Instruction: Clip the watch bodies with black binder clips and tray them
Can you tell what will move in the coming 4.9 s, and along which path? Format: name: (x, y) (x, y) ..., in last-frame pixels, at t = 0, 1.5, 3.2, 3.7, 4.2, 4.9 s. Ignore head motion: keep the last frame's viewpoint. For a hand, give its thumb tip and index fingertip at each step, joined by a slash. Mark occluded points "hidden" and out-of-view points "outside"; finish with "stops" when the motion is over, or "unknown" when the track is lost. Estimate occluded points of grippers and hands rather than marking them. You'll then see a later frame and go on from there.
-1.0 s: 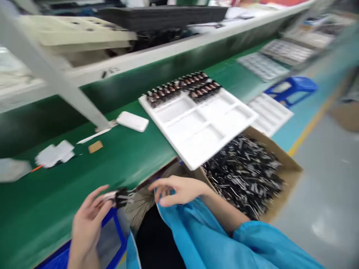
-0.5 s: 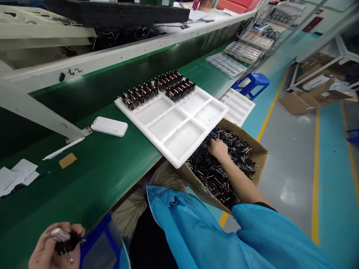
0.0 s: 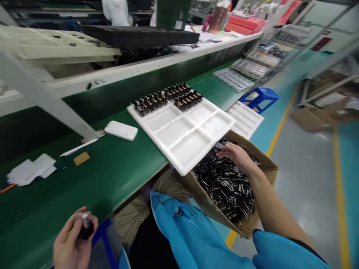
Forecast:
rose-gold watch body with binder clip: hidden (81, 250) hidden hidden hidden (154, 125)
black binder clip: (220, 147) (101, 231) hidden hidden hidden hidden
rose-gold watch body with black screen: hidden outside outside outside outside (96, 225)
right hand: (225, 145)/(223, 153) (101, 223)/(101, 227) unknown

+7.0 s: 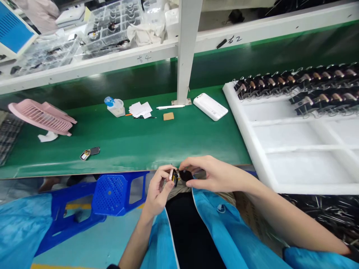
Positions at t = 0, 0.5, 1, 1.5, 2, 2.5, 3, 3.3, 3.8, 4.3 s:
rose-gold watch body with black screen: (176, 176) (175, 178) (177, 178) (179, 180) (179, 181) stops
left hand: (171, 181)/(171, 184) (171, 181)/(170, 185) (174, 183)/(173, 185) (176, 188)/(175, 188) (179, 189)/(177, 189) (178, 188)/(176, 188) (178, 189)/(177, 189) (179, 190)/(177, 189) (175, 189)/(173, 188) (178, 190)/(174, 189)
right hand: (186, 183)/(179, 173) (185, 185)/(176, 179) (190, 185)/(183, 178) (191, 188)/(186, 180) (188, 189)/(184, 182) (186, 188)/(183, 181) (185, 188)/(182, 182) (185, 189)/(182, 183) stops

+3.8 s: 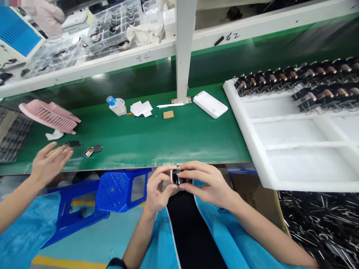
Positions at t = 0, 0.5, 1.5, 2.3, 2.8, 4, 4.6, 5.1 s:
rose-gold watch body with black screen: (176, 177) (176, 178) (176, 177) (181, 183) (187, 175) (222, 175) (139, 160) (135, 151)
left hand: (173, 184)/(171, 183) (175, 185)/(172, 184) (178, 185)/(175, 184) (181, 194)/(179, 190) (183, 177)/(185, 172) (222, 178)/(222, 172) (139, 157)/(140, 156) (137, 151)/(139, 149)
right hand: (181, 183)/(178, 178) (181, 185)/(178, 178) (181, 184)/(177, 179) (183, 182)/(181, 187) (187, 177)/(183, 174) (225, 176)/(221, 175) (176, 132)/(175, 129) (139, 46)/(140, 28)

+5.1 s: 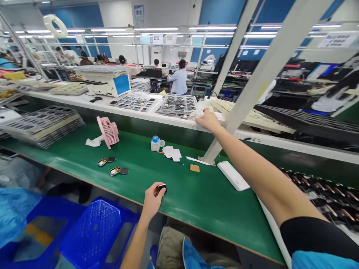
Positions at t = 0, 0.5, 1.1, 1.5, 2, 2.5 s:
rose-gold watch body with black screen: (161, 188) (160, 190) (188, 209) (206, 217) (219, 228) (214, 226)
white wiping cloth: (202, 114) (219, 139) (208, 217) (217, 224) (223, 215) (234, 204)
left hand: (165, 189)/(164, 187) (166, 189)/(164, 188) (191, 206)/(186, 202) (214, 221)/(203, 213) (222, 223)/(210, 216) (216, 225)/(206, 218)
right hand: (197, 119)/(201, 112) (206, 146)/(212, 145) (206, 207)/(200, 203) (216, 215)/(211, 214) (228, 204)/(223, 211) (233, 198)/(238, 210)

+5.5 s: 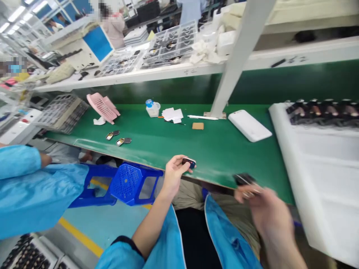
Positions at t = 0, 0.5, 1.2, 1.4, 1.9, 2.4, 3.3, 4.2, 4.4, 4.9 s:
rose-gold watch body with black screen: (189, 163) (207, 162) (249, 171) (239, 173) (224, 173) (265, 176) (256, 177) (222, 189) (219, 184) (229, 187)
black binder clip: (244, 180) (232, 169) (228, 176) (220, 176) (217, 176) (214, 174) (196, 170) (200, 187) (197, 182) (200, 183)
black binder clip: hidden hidden hidden hidden hidden hidden hidden (256, 177) (230, 181) (224, 186)
left hand: (192, 163)/(187, 158) (198, 165)/(192, 160) (208, 167)/(201, 164) (212, 172)/(206, 163) (212, 172)/(204, 157) (212, 167)/(205, 156) (203, 160)/(198, 156) (215, 189)/(211, 180) (212, 184)/(209, 175) (217, 189)/(217, 180)
right hand: (239, 177)/(230, 184) (243, 170)/(229, 173) (243, 177)/(220, 179) (234, 177)/(214, 172) (228, 176)/(213, 170) (245, 213)/(230, 192) outside (269, 179)/(262, 174) (241, 178)/(235, 178) (235, 181)/(231, 185)

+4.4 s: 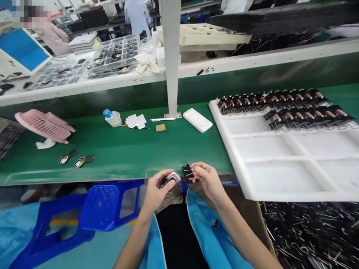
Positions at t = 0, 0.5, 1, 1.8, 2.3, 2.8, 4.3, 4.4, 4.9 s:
rose-gold watch body with black screen: (173, 179) (179, 179) (198, 182) (269, 112) hidden hidden (255, 122) stops
black binder clip: (163, 182) (166, 182) (171, 181) (265, 113) hidden hidden hidden hidden hidden
black binder clip: (187, 172) (184, 178) (190, 183) (278, 114) hidden hidden hidden hidden hidden
rose-gold watch body with black screen: (84, 161) (84, 161) (84, 161) (84, 161) (84, 161) (84, 161) (165, 170) (166, 173) (169, 178)
left hand: (175, 180)/(173, 172) (179, 183)/(179, 174) (186, 186)/(187, 178) (163, 154)/(159, 148) (151, 170)/(150, 164) (87, 174)/(72, 171) (152, 166)/(157, 163) (152, 165)/(161, 170) (162, 178)/(167, 178)
right hand: (193, 167)/(191, 168) (189, 171)/(189, 175) (191, 186)/(188, 180) (271, 119)/(276, 118) unknown

